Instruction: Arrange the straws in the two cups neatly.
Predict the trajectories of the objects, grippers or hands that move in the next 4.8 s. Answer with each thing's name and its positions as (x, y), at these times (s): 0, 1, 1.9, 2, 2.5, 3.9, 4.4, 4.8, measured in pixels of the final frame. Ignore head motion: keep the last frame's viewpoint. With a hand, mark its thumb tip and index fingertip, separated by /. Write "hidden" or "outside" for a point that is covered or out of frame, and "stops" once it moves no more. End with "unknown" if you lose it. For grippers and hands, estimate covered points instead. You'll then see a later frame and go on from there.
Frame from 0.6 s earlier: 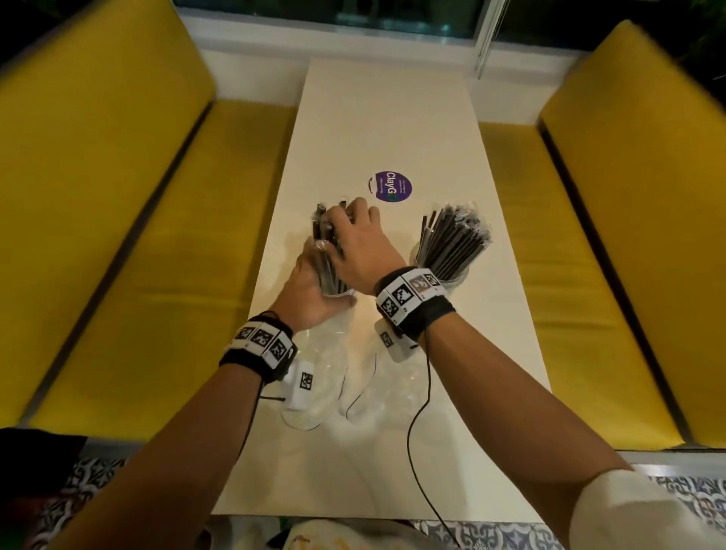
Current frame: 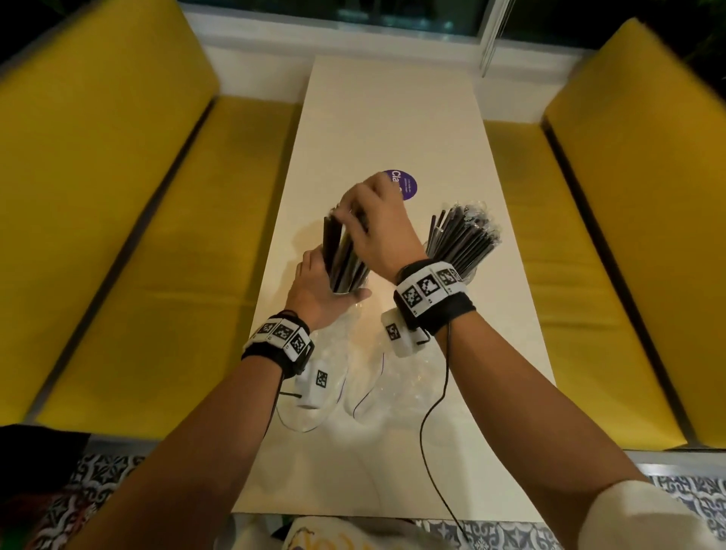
bundle of black wrapped straws: (343, 252) (344, 251) (341, 246) (340, 253) (342, 250) (358, 252) stops
left hand: (368, 291)/(331, 251) (373, 292)/(331, 257) (373, 290)/(323, 250) (373, 291)/(326, 250) (370, 290)/(328, 250) (342, 258)/(312, 230) (468, 291)/(410, 239) (473, 280)/(419, 240)
right hand: (339, 219)/(345, 215) (327, 211)/(326, 208) (325, 228)/(331, 174) (318, 225)/(318, 206) (346, 226)/(333, 187) (428, 177)/(419, 164) (445, 219)/(442, 205) (460, 230)/(447, 232)

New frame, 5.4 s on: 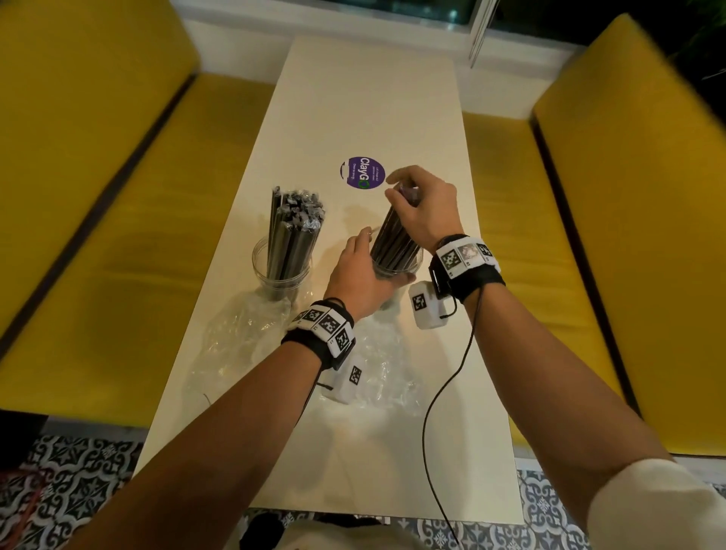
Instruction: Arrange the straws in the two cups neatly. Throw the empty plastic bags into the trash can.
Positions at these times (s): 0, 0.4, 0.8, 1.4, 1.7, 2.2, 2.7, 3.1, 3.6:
empty clear plastic bags: (315, 354) (315, 354) (315, 354) (315, 354) (311, 364) (311, 370) (310, 362) (319, 355) (337, 353)
left hand: (413, 273)/(366, 228) (414, 273)/(367, 228) (414, 273)/(368, 229) (365, 292)/(353, 264) (270, 350)/(258, 332) (311, 384)/(305, 347) (281, 394)/(306, 361) (311, 356)/(327, 356) (321, 323)/(334, 320)
right hand: (390, 189)/(391, 187) (386, 208)/(384, 201) (392, 197)/(385, 195) (426, 220)/(414, 217) (354, 362)/(357, 341) (304, 392)/(306, 370) (288, 383)/(314, 320) (321, 357)/(320, 346) (332, 359)/(336, 353)

